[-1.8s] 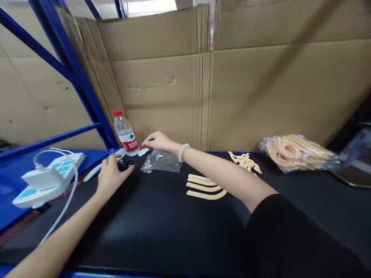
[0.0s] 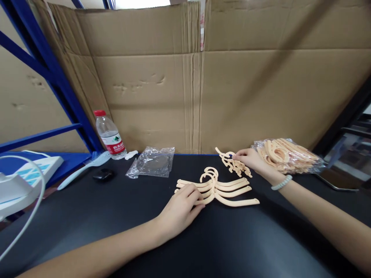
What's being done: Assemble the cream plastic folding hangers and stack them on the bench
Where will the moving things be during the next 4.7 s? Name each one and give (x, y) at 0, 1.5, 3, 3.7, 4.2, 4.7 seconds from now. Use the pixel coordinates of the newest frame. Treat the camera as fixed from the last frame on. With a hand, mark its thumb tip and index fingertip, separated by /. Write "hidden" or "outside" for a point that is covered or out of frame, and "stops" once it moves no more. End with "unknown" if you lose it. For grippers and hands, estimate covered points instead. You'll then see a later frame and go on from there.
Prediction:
cream plastic hanger: (214, 195) (200, 183) (210, 197) (208, 194) (205, 178) (206, 178)
cream hanger end piece: (233, 156) (248, 167) (266, 204) hidden hidden (249, 187)
left hand: (202, 203)/(201, 205) (192, 185)/(195, 182) (197, 208)/(202, 207) (199, 203)/(204, 202) (197, 184)/(199, 185) (192, 186)/(193, 188)
right hand: (232, 157)/(234, 161) (241, 180)/(240, 184) (270, 201)/(271, 201) (238, 208)/(228, 189) (231, 188)/(226, 175) (244, 188)/(247, 189)

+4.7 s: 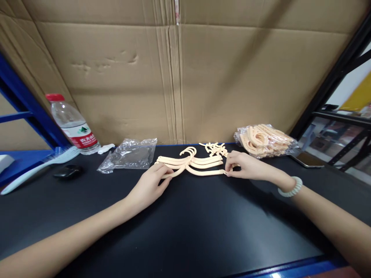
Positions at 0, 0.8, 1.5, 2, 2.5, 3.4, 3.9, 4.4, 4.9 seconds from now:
cream plastic hanger: (187, 167) (191, 186) stops
cream plastic hanger: (191, 164) (191, 164) (189, 165) (185, 152) (183, 148) (183, 152) (185, 156) (186, 157) (179, 145)
cream hanger end piece: (230, 171) (243, 182) stops
cream hanger end piece: hidden hidden (227, 155) (231, 146) (220, 142) (239, 146) (232, 152) (234, 149) (237, 149)
left hand: (171, 175)/(174, 178) (170, 181)/(171, 180) (168, 167)/(171, 170) (167, 163)/(168, 163) (166, 167)/(169, 164) (166, 168)/(169, 166) (166, 169)/(169, 167) (166, 170)/(170, 168) (165, 166)/(168, 161)
right hand: (226, 173)/(228, 175) (233, 164)/(236, 166) (229, 157)/(225, 159) (235, 143)/(231, 146) (232, 144)/(230, 144) (228, 151)/(231, 156) (224, 157)/(228, 160) (223, 157)/(229, 158) (233, 145)/(228, 145)

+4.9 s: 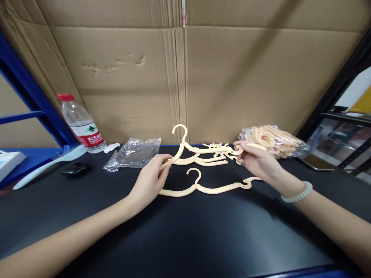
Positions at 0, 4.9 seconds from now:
cream plastic hanger: (184, 145) (197, 193)
cream hanger end piece: (243, 149) (249, 188)
left hand: (170, 165)/(173, 160) (98, 194)/(104, 183)
right hand: (239, 145)/(234, 145) (223, 160)/(223, 163)

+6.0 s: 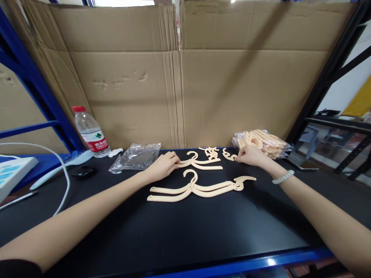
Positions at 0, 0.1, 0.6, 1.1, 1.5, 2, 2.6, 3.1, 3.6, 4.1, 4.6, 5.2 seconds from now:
cream plastic hanger: (192, 164) (193, 163) (181, 154) (174, 160) (176, 162) (180, 164) (178, 159) (180, 157) (193, 192) (190, 180) stops
cream hanger end piece: (232, 157) (234, 157) (237, 157) (232, 135) (225, 148) (222, 152) (224, 150) (227, 155) (239, 187) (233, 180) stops
left hand: (178, 164)/(179, 165) (178, 163)/(178, 165) (170, 167)/(171, 162) (168, 169)/(170, 167) (169, 172)/(171, 170) (169, 172)/(172, 171) (169, 173)/(172, 169) (169, 172)/(167, 174) (175, 200)/(176, 204) (175, 184)/(178, 186) (173, 170)/(176, 168) (186, 157)/(183, 158)
right hand: (237, 159)/(239, 163) (240, 158)/(243, 162) (245, 156)/(247, 160) (230, 151)/(236, 156) (222, 157)/(223, 158) (219, 162)/(222, 165) (216, 159)/(219, 160) (234, 155)/(232, 154) (244, 187)/(245, 186) (238, 179)/(240, 179) (227, 161)/(223, 161) (218, 162)/(216, 164)

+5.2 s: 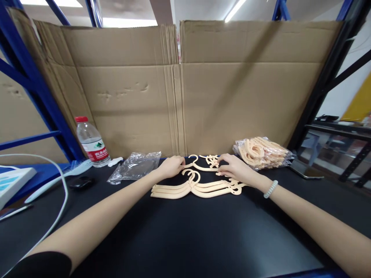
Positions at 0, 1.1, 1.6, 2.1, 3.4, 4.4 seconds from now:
cream plastic hanger: (194, 164) (177, 166) (177, 166) (178, 169) (178, 169) (171, 162)
cream hanger end piece: (220, 168) (237, 162) (230, 159) (225, 164) (226, 163) (222, 159)
left hand: (187, 166)/(184, 167) (170, 179)/(169, 177) (170, 180)/(169, 176) (171, 181)/(170, 177) (171, 181)/(171, 180) (168, 177)/(166, 179)
right hand: (220, 172)/(218, 174) (227, 159)/(223, 153) (221, 166)/(220, 166) (222, 170)/(224, 173) (216, 175)/(222, 175) (230, 159)/(226, 156)

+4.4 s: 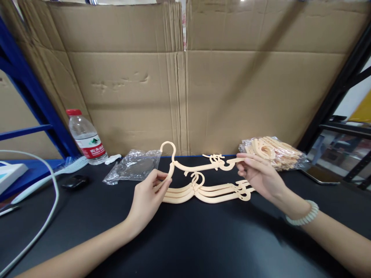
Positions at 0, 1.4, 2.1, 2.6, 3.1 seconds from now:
cream plastic hanger: (173, 164) (196, 186) (197, 181) (200, 178) (197, 177)
cream hanger end piece: (233, 162) (242, 184) (244, 177) stops
left hand: (170, 180)/(167, 182) (182, 204)/(189, 198) (190, 220)/(189, 187) (189, 207)/(191, 182) (186, 209)/(189, 183)
right hand: (242, 161)/(237, 157) (242, 179)/(240, 185) (215, 201)/(212, 179) (216, 193)/(213, 174) (217, 195)/(213, 175)

